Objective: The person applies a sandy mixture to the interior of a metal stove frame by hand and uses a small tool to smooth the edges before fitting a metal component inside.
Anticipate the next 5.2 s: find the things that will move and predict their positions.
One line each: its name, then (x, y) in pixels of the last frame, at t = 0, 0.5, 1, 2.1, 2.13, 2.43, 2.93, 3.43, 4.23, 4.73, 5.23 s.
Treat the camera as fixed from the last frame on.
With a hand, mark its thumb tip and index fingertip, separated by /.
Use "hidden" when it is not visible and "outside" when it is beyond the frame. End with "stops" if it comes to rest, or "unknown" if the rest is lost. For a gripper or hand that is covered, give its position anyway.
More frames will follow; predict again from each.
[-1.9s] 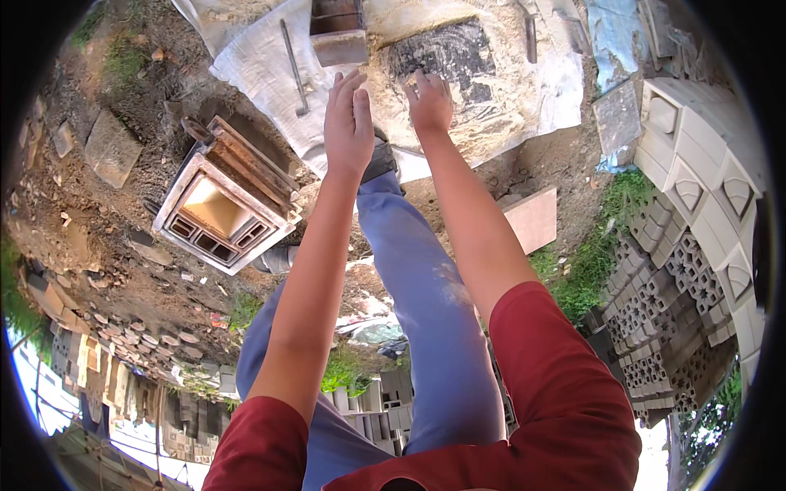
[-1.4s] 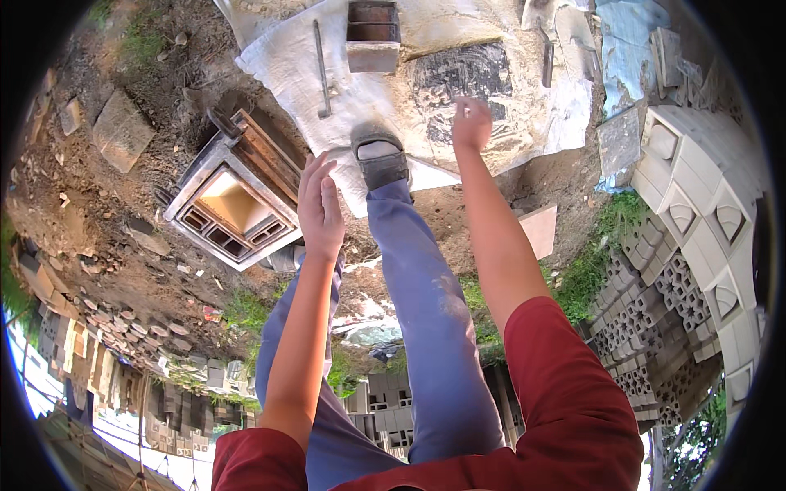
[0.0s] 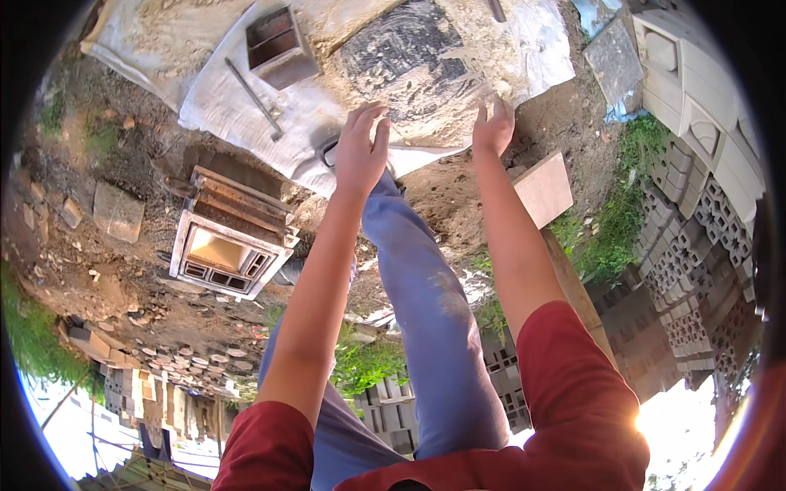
small lump of sandy mixture: hidden hidden hidden (356, 99) (345, 102) (263, 172) (248, 229) hidden hidden hidden hidden
left hand: (386, 119)/(382, 110) (400, 120)/(399, 110) (362, 109)/(362, 101) (256, 246)/(257, 228) (256, 251)/(256, 234) (239, 290)/(239, 278) (239, 300)/(239, 289) (243, 306)/(243, 296) (252, 303)/(249, 292) (296, 275)/(275, 260) (299, 273)/(283, 258)
right hand: (478, 103)/(486, 95) (469, 99)/(469, 99) (496, 77)/(500, 72) (346, 85)/(349, 80) (335, 89)/(335, 88) (255, 159)/(255, 161) (248, 229)/(249, 226) (256, 233)/(255, 225) (274, 230)/(267, 223) (258, 235)/(247, 229) (273, 231)/(264, 214)

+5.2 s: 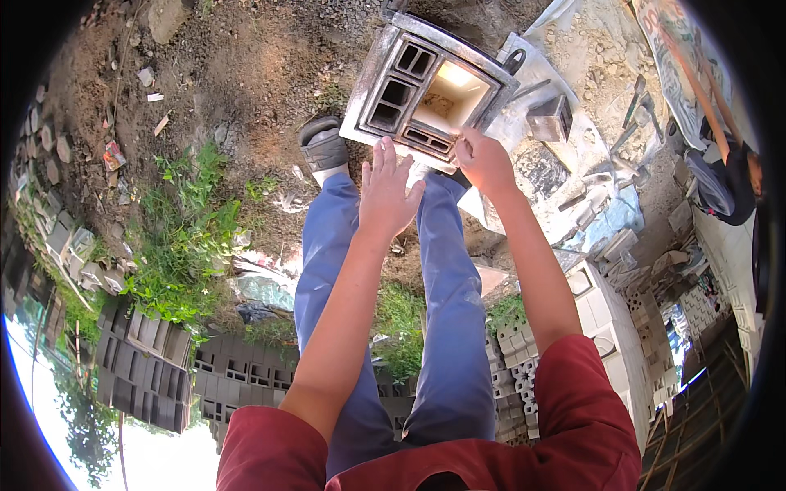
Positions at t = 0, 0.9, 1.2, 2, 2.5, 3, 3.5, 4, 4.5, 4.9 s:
small lump of sandy mixture: hidden hidden hidden hidden (582, 112) (563, 130) (548, 125) (579, 141) hidden hidden
left hand: (421, 183)/(408, 155) (415, 176)/(403, 153) (451, 167)/(451, 153) (540, 146)/(541, 139) (521, 142)/(521, 136) (511, 141)/(511, 134) (509, 151)/(513, 142) (548, 186)/(552, 179) (538, 172)/(540, 163) (552, 171)/(551, 163)
right hand: (460, 147)/(457, 128) (472, 139)/(473, 133) (501, 180)/(498, 179) (584, 95)/(591, 92) (581, 105)/(581, 106) (573, 126)/(568, 124) (559, 120)/(555, 116) (577, 134)/(579, 133) (573, 137)/(575, 137) (568, 128)/(568, 131)

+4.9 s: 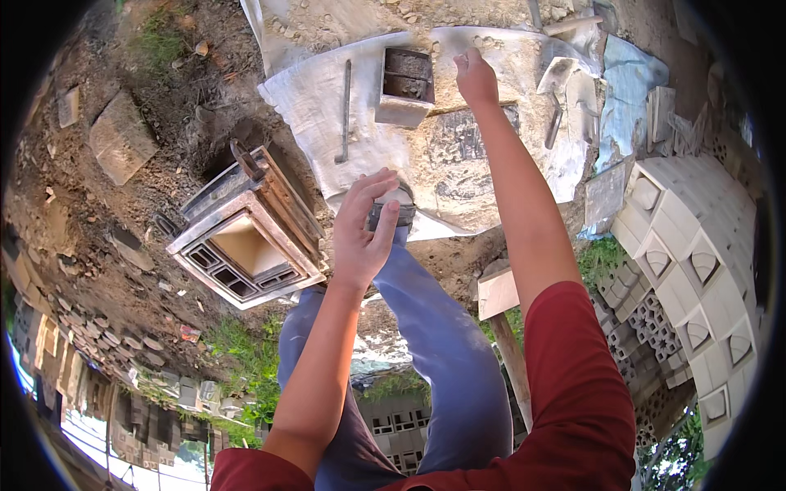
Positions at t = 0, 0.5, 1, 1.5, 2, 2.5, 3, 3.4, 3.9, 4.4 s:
small lump of sandy mixture: hidden hidden (410, 24) (424, 79) (344, 209) (297, 246) hidden hidden hidden hidden
left hand: (396, 200)/(395, 184) (395, 196)/(393, 180) (383, 196)/(383, 182) (372, 257)/(371, 239) (353, 325)/(354, 320) (338, 340)/(343, 317) (338, 346)/(336, 318) (340, 345)/(336, 314) stops
right hand: (457, 58)/(465, 58) (437, 56)/(441, 52) (417, 23)/(420, 13) (421, 66)/(424, 62) (342, 201)/(341, 197) (300, 249)/(298, 243) (290, 244)/(286, 238) (299, 250)/(278, 238) (303, 250)/(274, 232) (308, 259)/(283, 244)

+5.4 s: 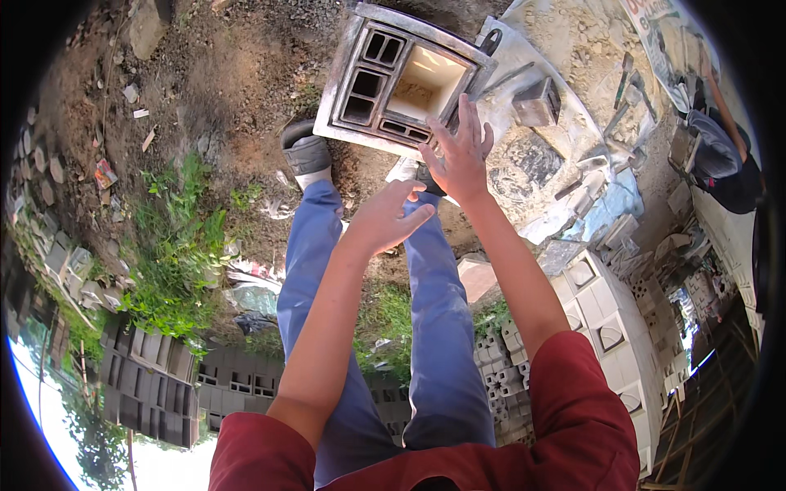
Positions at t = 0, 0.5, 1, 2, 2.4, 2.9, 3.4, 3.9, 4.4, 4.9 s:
small stone chip: hidden hidden hidden hidden hidden (493, 62) (466, 112) (429, 118) (428, 115) hidden
left hand: (431, 212)/(418, 190) (460, 124)/(454, 111) (550, 41)/(549, 36) (448, 37)/(453, 8) (448, 52)/(446, 16) (438, 30)/(446, 13) (432, 41)/(442, 21) stops
right hand: (425, 148)/(431, 120) (512, 115)/(523, 101) (547, 48)/(547, 44) (554, 49)/(559, 45) (550, 39)/(547, 39) (502, 62)/(500, 56) (473, 118)/(474, 112) (437, 122)/(436, 118) (444, 131)/(435, 123) (451, 136)/(439, 123)

